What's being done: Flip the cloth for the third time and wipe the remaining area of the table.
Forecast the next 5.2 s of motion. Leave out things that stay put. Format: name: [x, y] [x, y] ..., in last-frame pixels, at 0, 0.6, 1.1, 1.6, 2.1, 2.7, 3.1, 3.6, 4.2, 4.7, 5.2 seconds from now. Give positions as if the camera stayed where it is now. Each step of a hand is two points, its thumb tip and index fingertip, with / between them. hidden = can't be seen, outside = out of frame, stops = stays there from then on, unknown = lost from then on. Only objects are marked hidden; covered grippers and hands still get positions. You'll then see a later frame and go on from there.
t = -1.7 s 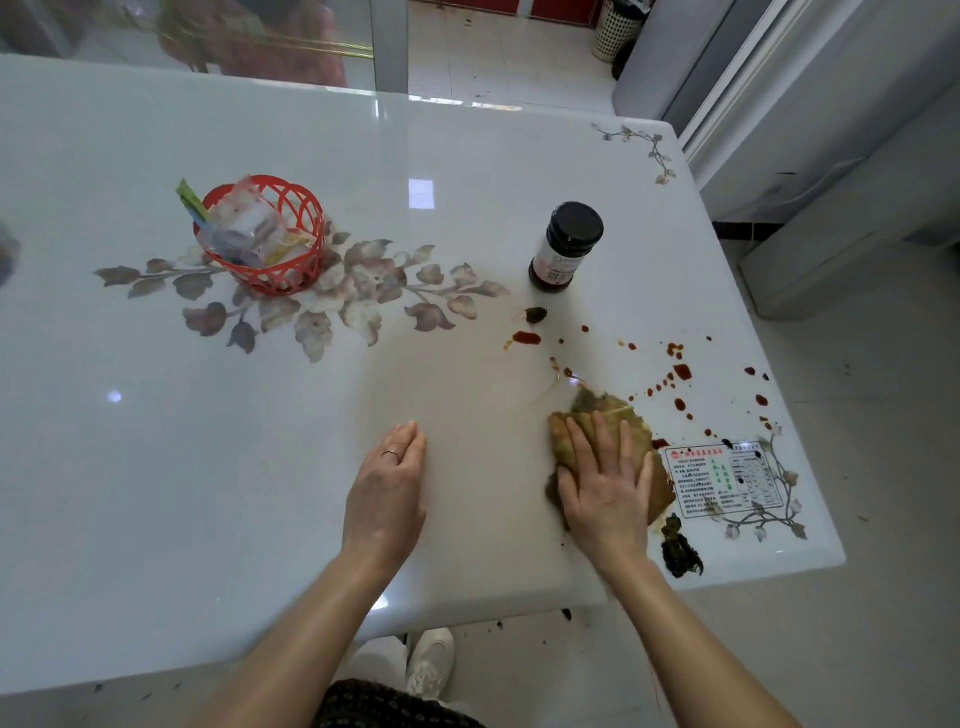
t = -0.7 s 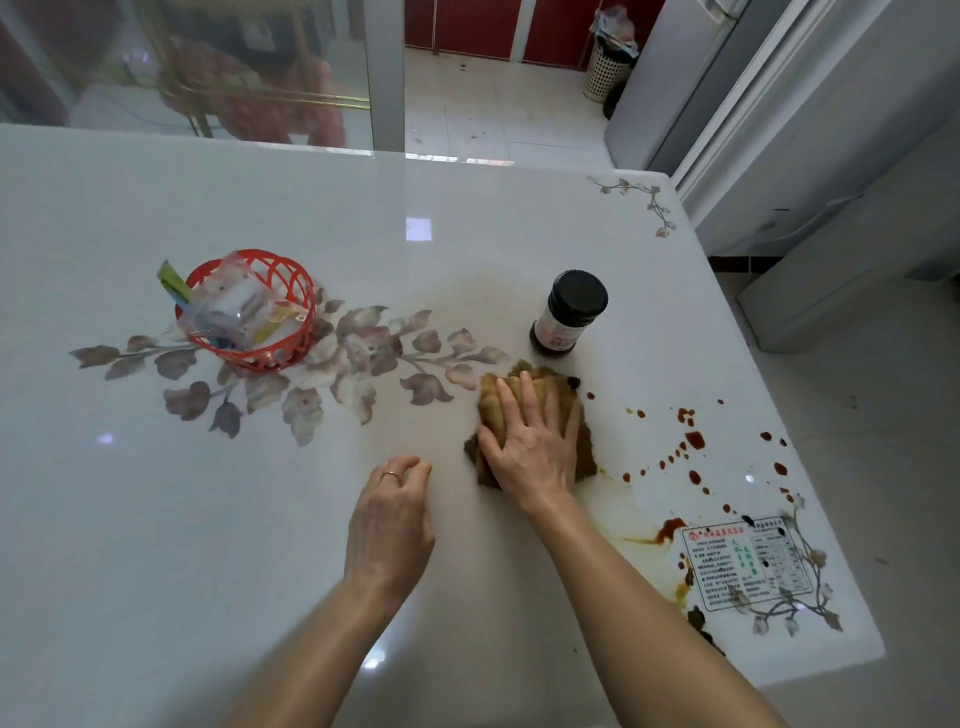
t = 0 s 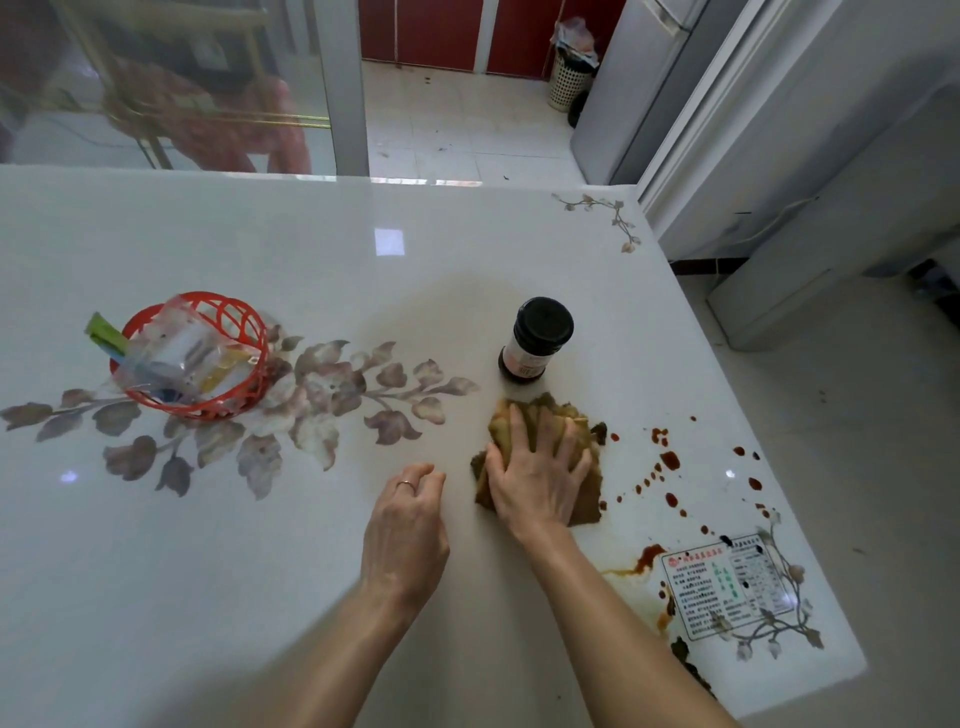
yellow-green cleaning cloth: [540, 458] [576, 436] [581, 452] [578, 498] [586, 530] [603, 559] [598, 562] [606, 509] [587, 517] [574, 576] [587, 643]
left hand: [418, 525]/[436, 483] [443, 487]/[456, 428] [444, 490]/[459, 431] [446, 495]/[460, 432] [450, 497]/[461, 432] [449, 496]/[461, 433] [445, 497]/[460, 432] [433, 497]/[448, 442] [445, 526]/[457, 476] [450, 595]/[461, 534] [478, 671]/[484, 594]
right hand: [491, 441]/[517, 403] [526, 416]/[559, 386] [530, 430]/[571, 400] [528, 478]/[568, 441] [535, 513]/[568, 472] [546, 552]/[567, 501] [542, 567]/[558, 511] [571, 511]/[571, 463] [541, 494]/[552, 451] [517, 569]/[527, 515] [526, 661]/[525, 594]

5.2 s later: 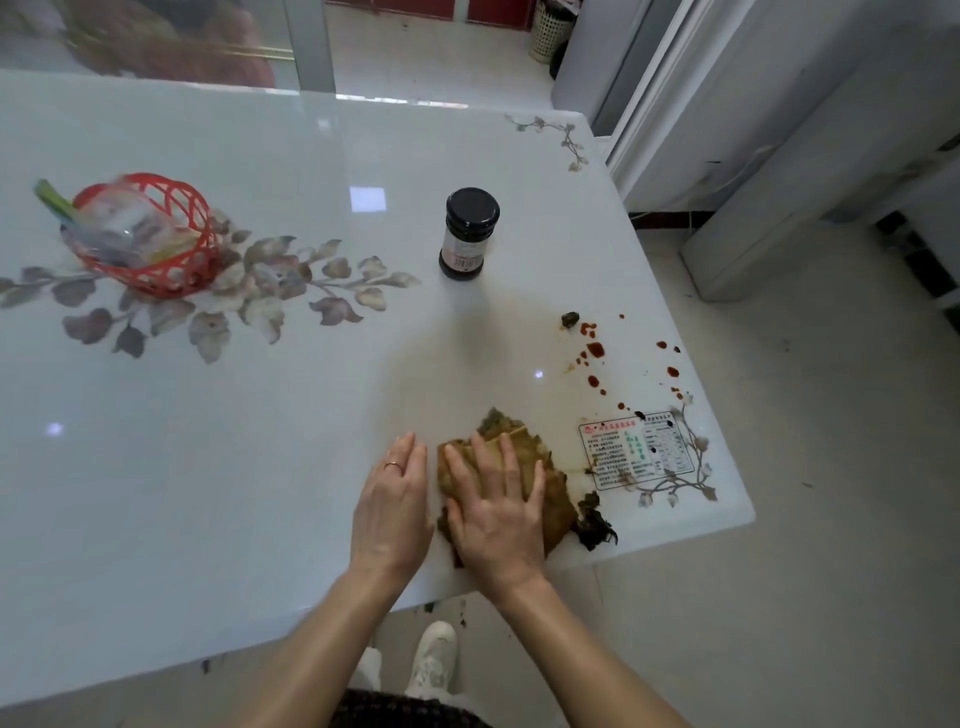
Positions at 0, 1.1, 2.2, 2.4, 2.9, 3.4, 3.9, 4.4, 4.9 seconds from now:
yellow-green cleaning cloth: [504, 488] [540, 485] [568, 506] [558, 517] [641, 497] [658, 494] [640, 486] [598, 456] [616, 434]
left hand: [402, 500]/[412, 443] [405, 546]/[411, 476] [488, 519]/[490, 462] [486, 498]/[489, 451] [481, 507]/[495, 460] [519, 496]/[531, 451] [516, 491]/[529, 446] [528, 444]/[537, 408] [492, 416]/[507, 380]
right hand: [449, 501]/[452, 450] [483, 500]/[483, 453] [509, 526]/[513, 471] [513, 586]/[495, 517] [605, 527]/[589, 466] [612, 509]/[613, 451] [595, 495]/[601, 442] [556, 466]/[550, 423] [564, 444]/[574, 402]

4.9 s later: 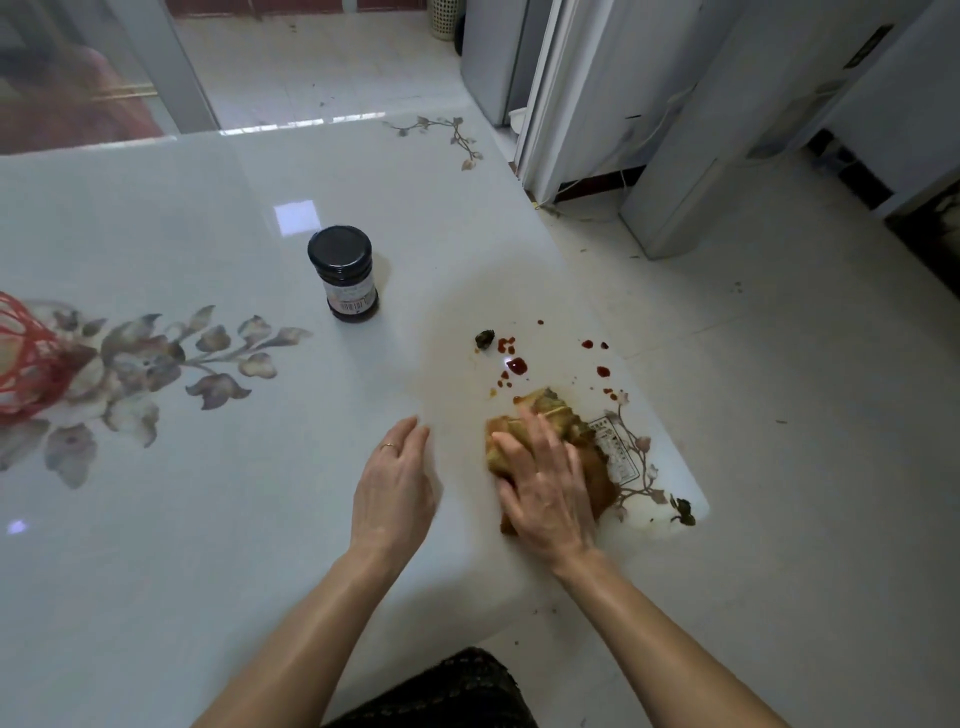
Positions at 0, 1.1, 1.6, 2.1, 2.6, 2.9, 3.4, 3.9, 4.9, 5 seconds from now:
yellow-green cleaning cloth: [549, 458] [494, 393] [496, 373] [506, 364] [522, 324] [529, 337] [556, 344] [483, 346] [571, 329] [572, 340]
left hand: [407, 475]/[420, 429] [431, 427]/[432, 386] [411, 415]/[418, 375] [399, 398]/[407, 355] [413, 386]/[418, 347] [423, 382]/[430, 345] [432, 383]/[438, 341] [425, 390]/[420, 354] [443, 386]/[448, 346] [448, 386]/[454, 347]
right hand: [498, 481]/[501, 432] [455, 430]/[441, 382] [462, 393]/[455, 345] [473, 369]/[474, 334] [470, 318]/[495, 284] [472, 333]/[502, 298] [507, 339]/[526, 308] [426, 353]/[425, 317] [536, 312]/[550, 289] [532, 328]/[551, 305]

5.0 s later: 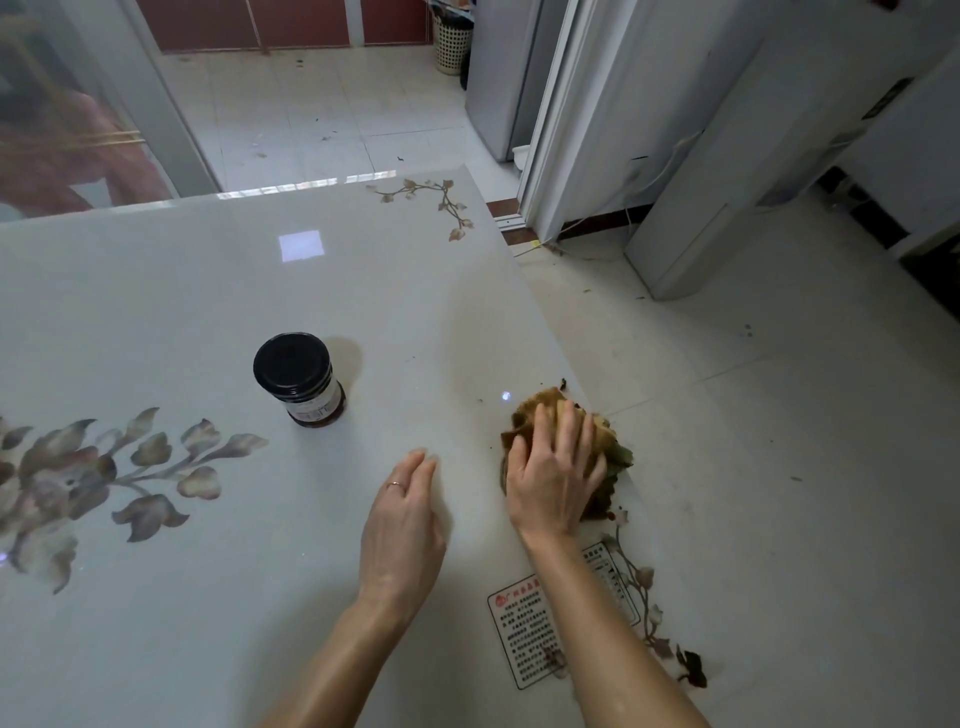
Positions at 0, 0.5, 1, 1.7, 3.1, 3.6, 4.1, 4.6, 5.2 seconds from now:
yellow-green cleaning cloth: [564, 450] [530, 424] [572, 424] [609, 491] [618, 532] [609, 543] [612, 544] [589, 554] [583, 555]
left hand: [417, 513]/[427, 463] [425, 512]/[435, 467] [430, 507]/[439, 459] [482, 503]/[485, 448] [485, 542]/[497, 488] [498, 542]/[509, 489] [469, 546]/[478, 492] [476, 563]/[488, 502] [459, 580]/[473, 520]
right hand: [518, 435]/[541, 405] [467, 427]/[467, 387] [507, 399]/[529, 366] [573, 472]/[572, 439] [561, 508]/[575, 471] [560, 545]/[569, 491] [577, 549]/[583, 489] [537, 552]/[558, 498] [537, 560]/[539, 505]

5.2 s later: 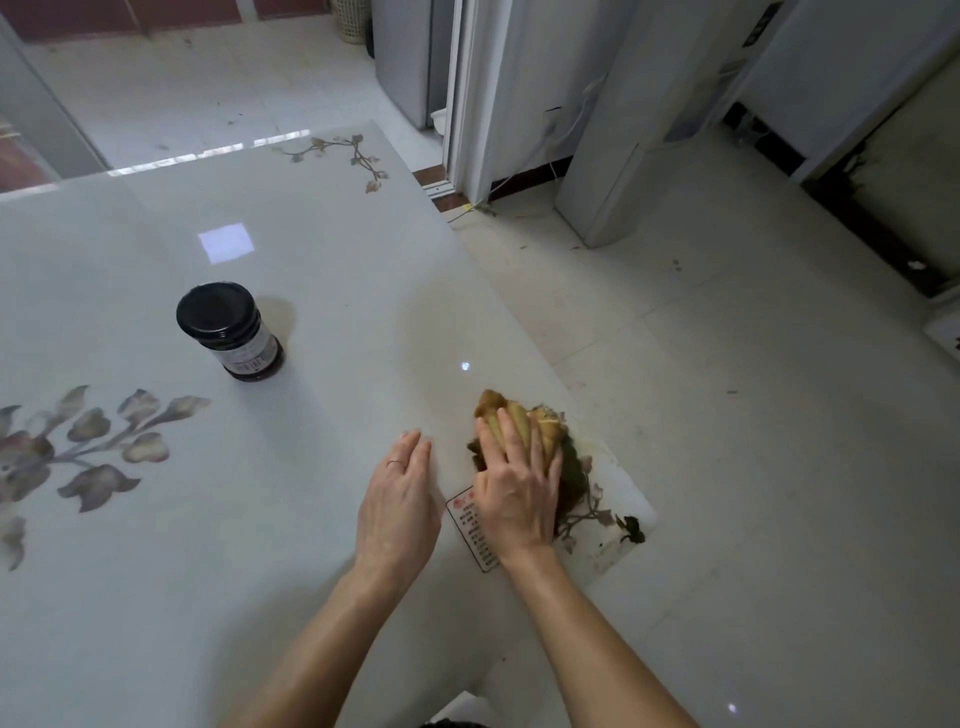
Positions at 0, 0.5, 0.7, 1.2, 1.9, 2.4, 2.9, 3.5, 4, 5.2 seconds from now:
yellow-green cleaning cloth: [528, 453] [567, 459] [572, 462] [592, 470] [581, 470] [595, 474] [547, 533] [614, 492] [611, 514] [554, 580]
left hand: [415, 488]/[422, 436] [436, 498]/[449, 441] [445, 499]/[456, 442] [448, 515]/[462, 460] [428, 535]/[432, 475] [461, 539]/[462, 483] [476, 550]/[472, 492] [472, 572]/[484, 510] [470, 585]/[476, 522] [434, 654]/[444, 579]
right hand: [488, 465]/[484, 418] [520, 460]/[541, 416] [527, 462]/[546, 420] [547, 460]/[564, 421] [533, 470]/[545, 424] [544, 460]/[573, 414] [496, 536]/[501, 490] [565, 487]/[580, 438] [553, 497]/[595, 466] [492, 594]/[547, 563]

